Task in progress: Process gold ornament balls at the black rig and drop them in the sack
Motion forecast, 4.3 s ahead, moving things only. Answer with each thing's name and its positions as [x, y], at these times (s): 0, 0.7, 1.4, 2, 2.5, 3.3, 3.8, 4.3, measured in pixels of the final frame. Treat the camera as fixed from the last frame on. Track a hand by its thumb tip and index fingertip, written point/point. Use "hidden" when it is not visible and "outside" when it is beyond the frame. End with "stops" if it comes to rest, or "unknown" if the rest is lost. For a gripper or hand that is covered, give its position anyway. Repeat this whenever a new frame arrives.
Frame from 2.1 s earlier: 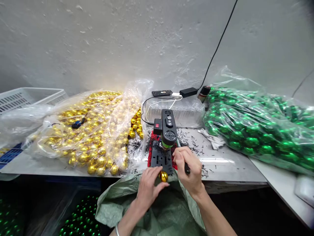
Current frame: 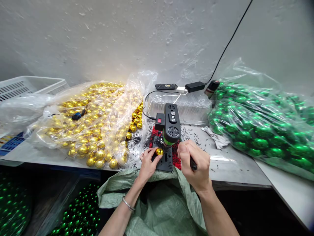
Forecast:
gold ornament ball: [159, 152] [163, 153] [163, 153] [153, 197] hidden hidden hidden hidden
black-handled drill press lever: [192, 164] [179, 176] [177, 174] [185, 171] [184, 173] stops
left hand: [159, 155]/[159, 148] [163, 156]/[163, 150] [164, 156]/[162, 149] [149, 151]/[150, 142] [146, 125]/[144, 122] [150, 148]/[152, 146] [149, 149]/[150, 146] [153, 147]/[152, 143]
right hand: [182, 148]/[179, 160] [175, 163]/[170, 167] [173, 164]/[169, 169] [179, 157]/[175, 166] [179, 158]/[174, 166] [178, 159]/[173, 167] stops

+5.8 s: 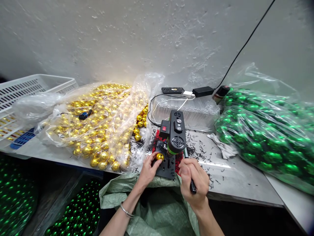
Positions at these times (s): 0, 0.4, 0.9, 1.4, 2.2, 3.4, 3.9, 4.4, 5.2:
gold ornament ball: [160, 157] [162, 159] [166, 159] [166, 159] [166, 159] [163, 174] hidden hidden hidden
black-handled drill press lever: [192, 186] [192, 187] [192, 187] [190, 187] [182, 187] [196, 181] [193, 184] stops
left hand: [161, 160]/[160, 153] [162, 162]/[162, 155] [167, 162]/[166, 155] [167, 162]/[166, 154] [167, 163]/[166, 156] [167, 182]/[164, 169] [148, 176]/[150, 179] [86, 116]/[88, 116] [139, 140]/[141, 135]
right hand: [184, 167]/[178, 174] [184, 168]/[178, 175] [184, 168]/[179, 175] [183, 170]/[178, 177] [179, 174]/[173, 177] [187, 163]/[183, 175] [185, 165]/[182, 178] stops

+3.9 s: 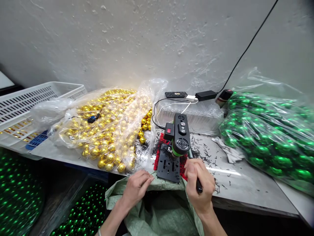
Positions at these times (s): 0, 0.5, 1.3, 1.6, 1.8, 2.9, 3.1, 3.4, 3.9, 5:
gold ornament ball: [142, 140] [142, 140] [144, 139] [145, 138] [149, 149] [170, 162] [170, 161] [170, 162] [169, 192] hidden
black-handled drill press lever: [198, 185] [197, 185] [197, 186] [196, 186] [196, 187] [189, 190] [186, 190] [182, 187] [197, 187] [196, 189]
left hand: [153, 179]/[155, 182] [95, 120]/[97, 119] [144, 143]/[145, 138] [148, 138]/[148, 133] [147, 147]/[150, 141] [173, 166]/[171, 158] [173, 166]/[171, 158] [173, 166]/[171, 158] [167, 178]/[162, 160] [168, 165]/[167, 158]
right hand: [190, 167]/[187, 179] [190, 167]/[186, 179] [189, 169]/[185, 178] [189, 169]/[185, 178] [189, 170]/[184, 178] [185, 175]/[180, 181] [183, 178]/[177, 181] [181, 177]/[176, 181] [190, 168]/[186, 178] [188, 171]/[184, 179]

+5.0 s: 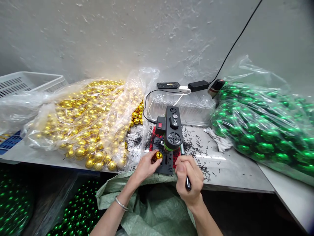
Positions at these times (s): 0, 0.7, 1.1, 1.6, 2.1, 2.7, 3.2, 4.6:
gold ornament ball: [159, 155] [163, 155] [163, 156] [163, 156] [157, 183] hidden hidden hidden
gold ornament ball: hidden hidden hidden hidden hidden [136, 129] [156, 154] [164, 157]
black-handled drill press lever: [188, 183] [187, 184] [179, 183] [180, 185] [186, 182] [186, 184] [186, 184] [179, 183]
left hand: [161, 158]/[160, 152] [165, 159]/[163, 152] [166, 160]/[164, 152] [166, 159]/[164, 151] [143, 136]/[145, 131] [144, 129]/[141, 126] [160, 156]/[157, 151] [167, 160]/[165, 152]
right hand: [180, 165]/[176, 174] [179, 167]/[175, 176] [176, 171]/[171, 175] [176, 170]/[172, 175] [180, 165]/[176, 175] [180, 166]/[176, 176] [179, 167]/[175, 176] [176, 172]/[171, 175]

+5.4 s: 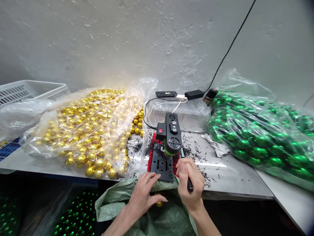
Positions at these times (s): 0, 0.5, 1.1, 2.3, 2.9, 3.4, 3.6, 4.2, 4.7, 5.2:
gold ornament ball: hidden hidden [157, 159] [163, 162] [155, 208] hidden hidden hidden hidden hidden
gold ornament ball: hidden hidden hidden hidden hidden hidden [146, 150] [163, 161] [164, 162] [161, 172]
black-handled drill press lever: [189, 184] [187, 186] [188, 186] [176, 186] [189, 183] [188, 185] [188, 186] [187, 188] [180, 188] [193, 181]
right hand: [182, 167]/[178, 176] [181, 169]/[176, 177] [181, 170]/[176, 179] [174, 176]/[170, 180] [181, 167]/[178, 175] [181, 168]/[177, 178] [181, 169]/[177, 178] [180, 172]/[176, 180] [176, 176]/[171, 179] [184, 166]/[179, 175]

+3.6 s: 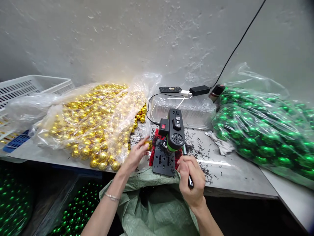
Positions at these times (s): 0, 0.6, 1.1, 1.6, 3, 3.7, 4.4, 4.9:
gold ornament ball: [149, 145] [165, 156] [166, 157] [163, 167] hidden hidden hidden hidden
gold ornament ball: hidden hidden hidden hidden [158, 155] [165, 156] stops
black-handled drill press lever: [190, 182] [189, 183] [182, 183] [195, 177] [190, 181] [189, 182] [183, 184] [181, 182]
left hand: [149, 143]/[150, 135] [167, 160]/[166, 153] [168, 162]/[166, 154] [167, 175]/[165, 161] [159, 151]/[157, 149] [167, 160]/[166, 153] stops
right hand: [183, 164]/[179, 173] [182, 167]/[178, 175] [178, 171]/[172, 174] [186, 161]/[181, 170] [183, 164]/[178, 172] [182, 166]/[178, 174] [179, 170]/[174, 174] [178, 170]/[173, 175]

